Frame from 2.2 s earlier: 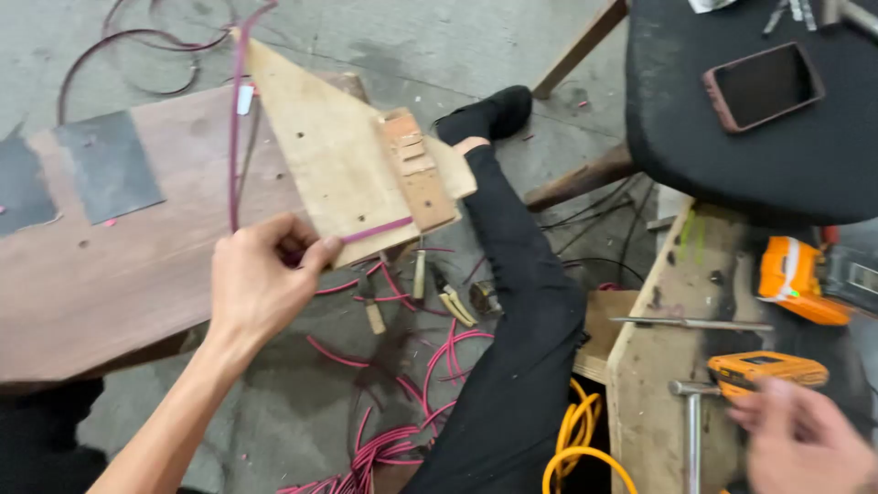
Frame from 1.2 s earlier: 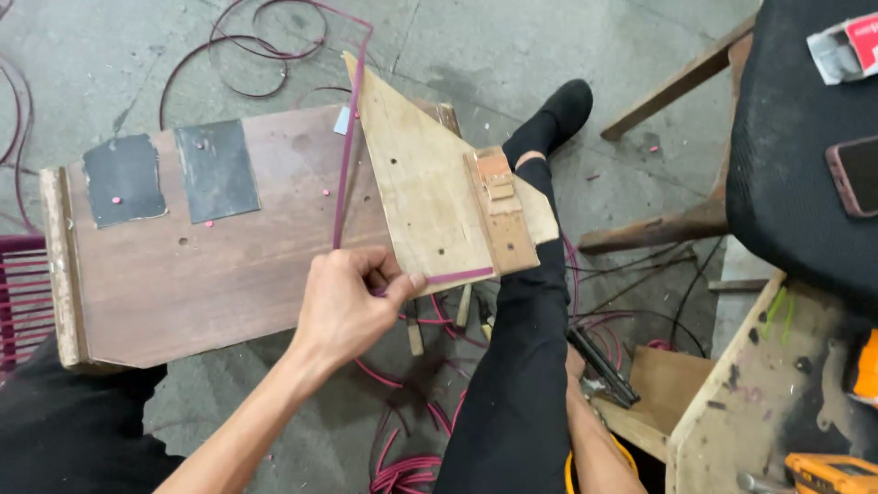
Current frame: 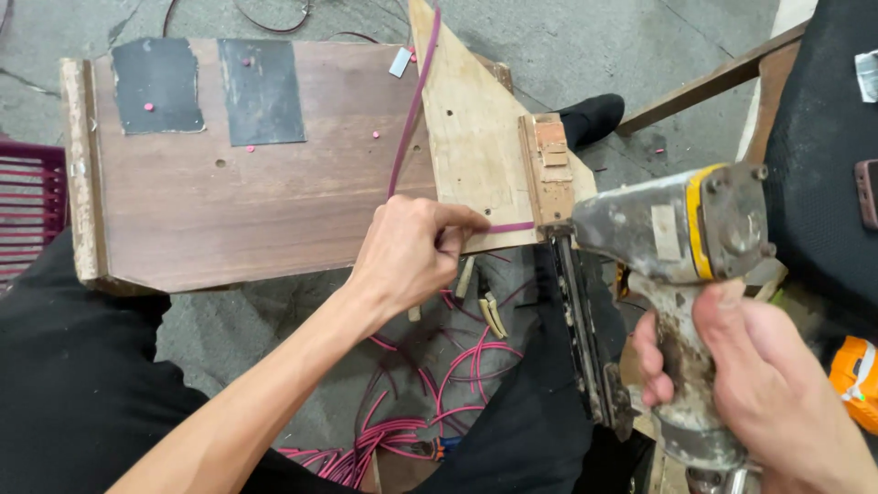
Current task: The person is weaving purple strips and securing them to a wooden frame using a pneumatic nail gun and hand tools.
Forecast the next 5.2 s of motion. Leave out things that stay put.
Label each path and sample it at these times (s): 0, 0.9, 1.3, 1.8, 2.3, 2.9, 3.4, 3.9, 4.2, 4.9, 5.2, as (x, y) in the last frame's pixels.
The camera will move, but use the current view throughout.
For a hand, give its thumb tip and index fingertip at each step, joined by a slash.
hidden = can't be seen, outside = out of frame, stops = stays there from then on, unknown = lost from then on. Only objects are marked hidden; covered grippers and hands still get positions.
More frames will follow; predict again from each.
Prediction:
grey pneumatic nail gun: (672, 288) (628, 254) (652, 264) (650, 344) (578, 357) (572, 358) (568, 348) (561, 346) (549, 348) (393, 336) (383, 386)
short purple strip: (491, 229) (491, 225) (490, 225) (455, 234) stops
long purple strip: (413, 110) (401, 121) (403, 124) (371, 115) (445, 186) (445, 186) (445, 186) (278, 223) (264, 231) (253, 176) (220, 157)
left hand: (448, 230)/(482, 215) (449, 227)/(481, 219) (451, 226)/(481, 218) (440, 218)/(432, 214) (425, 382)/(424, 373) (445, 339)/(459, 327) (435, 328)/(437, 300) (374, 290)/(372, 287) (361, 289)/(357, 287) (402, 238)/(385, 231) (382, 231)/(375, 224)
right hand: (709, 294)/(671, 332) (650, 246)/(625, 304) (684, 264)/(643, 319) (681, 362)/(645, 393) (605, 341)/(569, 380) (596, 342)/(564, 375) (591, 333)/(562, 361) (573, 329)/(557, 346) (561, 331)/(545, 345) (377, 358)/(400, 335) (333, 436)/(350, 387)

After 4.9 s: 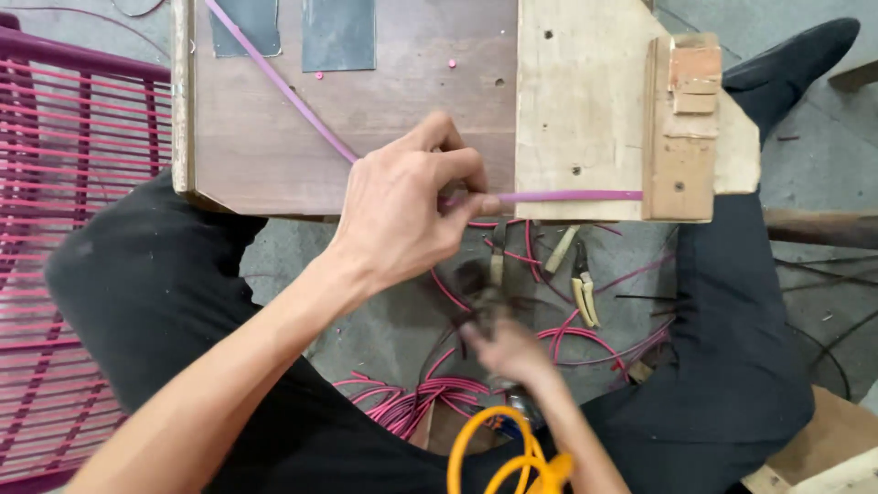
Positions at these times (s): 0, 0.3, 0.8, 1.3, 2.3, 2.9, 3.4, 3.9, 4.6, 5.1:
grey pneumatic nail gun: (487, 309) (470, 356) (470, 356) (470, 351) (454, 407) (454, 407) (454, 407) (454, 407) (461, 391) (477, 386)
long purple strip: (291, 96) (280, 79) (329, 87) (371, 71) (345, 55) (398, 63) (388, 104) (306, 91) outside outside
medium-length purple strip: hidden hidden hidden hidden (647, 282) (629, 309) (649, 296) (619, 266) (556, 214) (557, 208)
left hand: (492, 201)/(472, 190) (468, 189)/(462, 179) (557, 134)/(557, 111) (576, 160)/(592, 155) (492, 176)/(486, 176) (527, 200)/(519, 201) (667, 377)/(671, 353) (603, 333)/(617, 301) (573, 186)/(554, 171) (559, 181)/(554, 169)
right hand: (465, 327)/(495, 309) (413, 390)/(438, 348) (426, 392)/(446, 357) (458, 365)/(472, 328) (600, 289)/(606, 290) (649, 255)/(638, 261) (628, 415)/(616, 407) (575, 383)/(564, 384) (422, 425)/(444, 366) (455, 386)/(465, 363)

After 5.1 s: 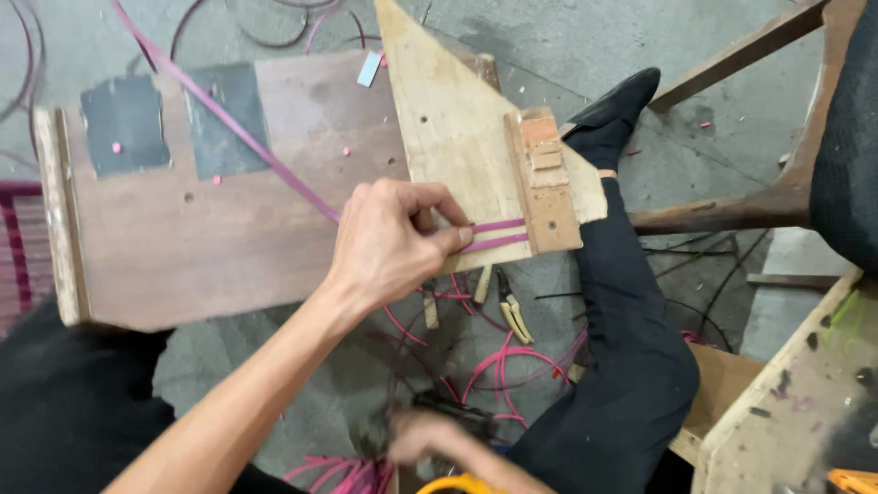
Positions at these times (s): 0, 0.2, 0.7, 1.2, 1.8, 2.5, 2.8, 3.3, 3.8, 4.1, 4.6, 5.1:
grey pneumatic nail gun: (432, 419) (435, 386) (711, 398) (663, 279) (631, 253) (474, 355) (446, 352) (452, 357) (451, 361) (448, 361) (493, 356) (474, 367)
long purple strip: (240, 130) (250, 133) (263, 132) (278, 141) (282, 144) (237, 109) (297, 83) (370, 96) (388, 107) (371, 92) (376, 109) (346, 85)
medium-length purple strip: (469, 248) (480, 249) (496, 238) (500, 239) (501, 231) (419, 262) stops
left hand: (465, 236)/(459, 226) (473, 238)/(469, 231) (478, 230)/(473, 218) (477, 230)/(474, 221) (475, 226)/(472, 216) (424, 163)/(417, 151) (448, 184)/(481, 169) (491, 207)/(496, 197) (486, 204)/(512, 196) (492, 214)/(497, 196) (503, 266)/(527, 237) (428, 195)/(428, 180)
right hand: (412, 425)/(417, 399) (438, 412)/(447, 372) (743, 454)/(692, 427) (723, 272)/(631, 294) (683, 267)/(621, 309) (466, 377)/(471, 348) (430, 374)/(455, 337) (422, 381)/(448, 345) (426, 366)/(448, 346) (420, 368)/(447, 342) (472, 357)/(472, 356) (446, 384)/(477, 367)

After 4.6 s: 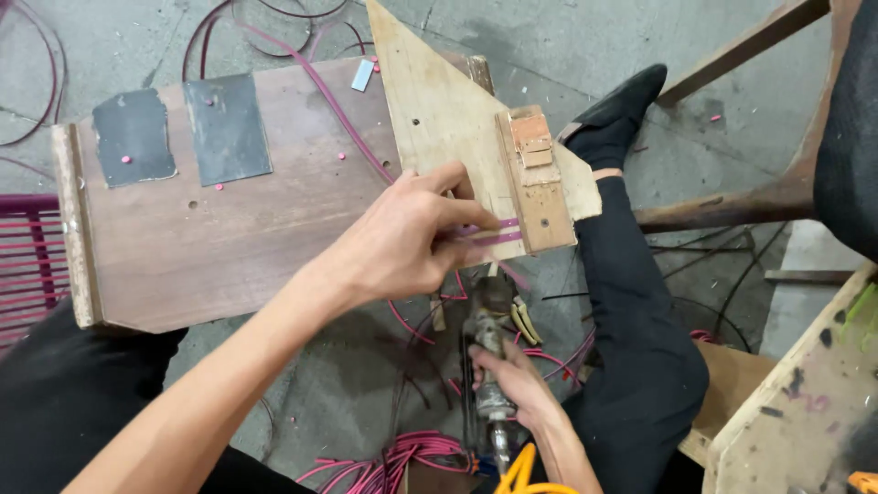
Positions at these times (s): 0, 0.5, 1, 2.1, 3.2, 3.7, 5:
grey pneumatic nail gun: (488, 350) (476, 363) (493, 403) (493, 403) (470, 367) (470, 365) (488, 339)
long purple strip: (340, 113) (313, 92) (389, 104) (489, 144) (491, 135) (495, 135) (446, 115)
left hand: (473, 256)/(495, 227) (401, 192)/(400, 177) (460, 220)/(462, 203) (507, 269)/(510, 214) (514, 260)/(511, 223) (507, 261)/(515, 223) (500, 218)/(511, 174)
right hand: (470, 353)/(472, 352) (450, 381)/(482, 364) (468, 331)/(472, 320) (525, 269)/(501, 285) (457, 376)/(499, 333) (457, 373)/(490, 328) (516, 258)/(497, 279)

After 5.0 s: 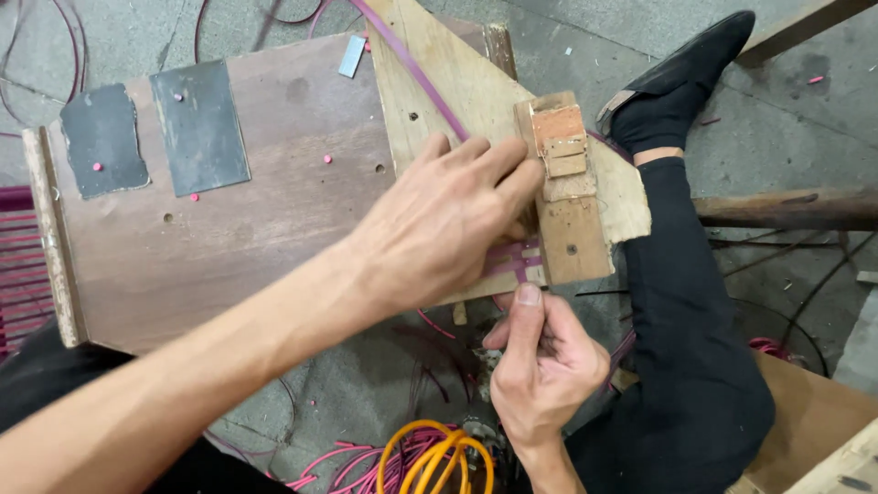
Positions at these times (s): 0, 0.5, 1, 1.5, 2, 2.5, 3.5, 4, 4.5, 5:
grey pneumatic nail gun: (480, 405) (480, 405) (480, 405) (485, 381) (527, 378) (849, 399) (716, 325) (589, 357) (558, 395) outside
long purple strip: (439, 103) (460, 100) (498, 126) (491, 124) (474, 120) (467, 146) (478, 179) (472, 183) (477, 186) (475, 153)
left hand: (507, 239)/(522, 185) (512, 229)/(521, 198) (492, 295)/(517, 218) (512, 287)/(513, 225) (499, 284)/(499, 220) (471, 262)/(488, 221) (487, 258)/(495, 228) (489, 256)/(493, 229) (484, 249)/(494, 225) (488, 286)/(492, 218)
right hand: (527, 289)/(503, 310) (523, 286)/(496, 303) (530, 280)/(501, 302) (442, 348)/(474, 317) (538, 354)/(538, 352) (834, 474)/outside (691, 353)/(746, 458) (592, 338)/(623, 398) (568, 332)/(590, 380) outside/(667, 490)

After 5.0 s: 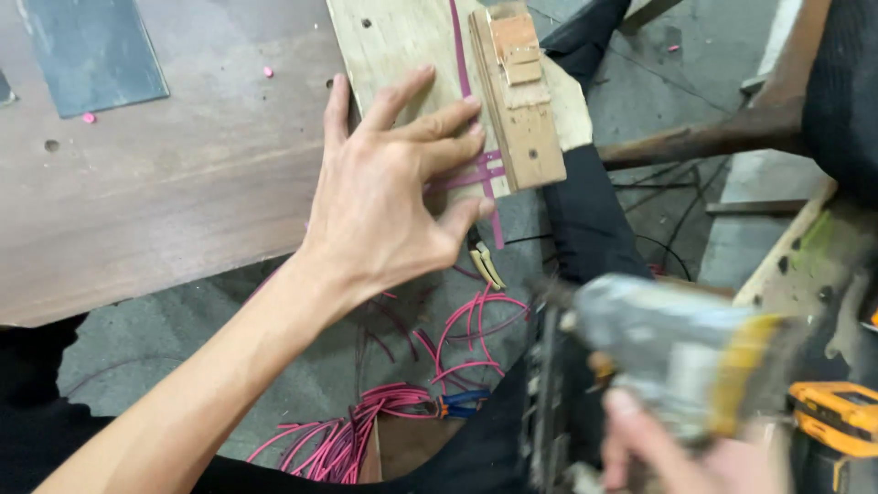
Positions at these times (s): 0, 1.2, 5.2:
grey pneumatic nail gun: (658, 377) (720, 288) hidden
long purple strip: (462, 69) (466, 60) (499, 188)
left hand: (478, 208)/(476, 140) (462, 176)/(479, 118) (452, 145)/(468, 133)
right hand: (618, 402)/(629, 382) (719, 329)/(760, 401) unknown

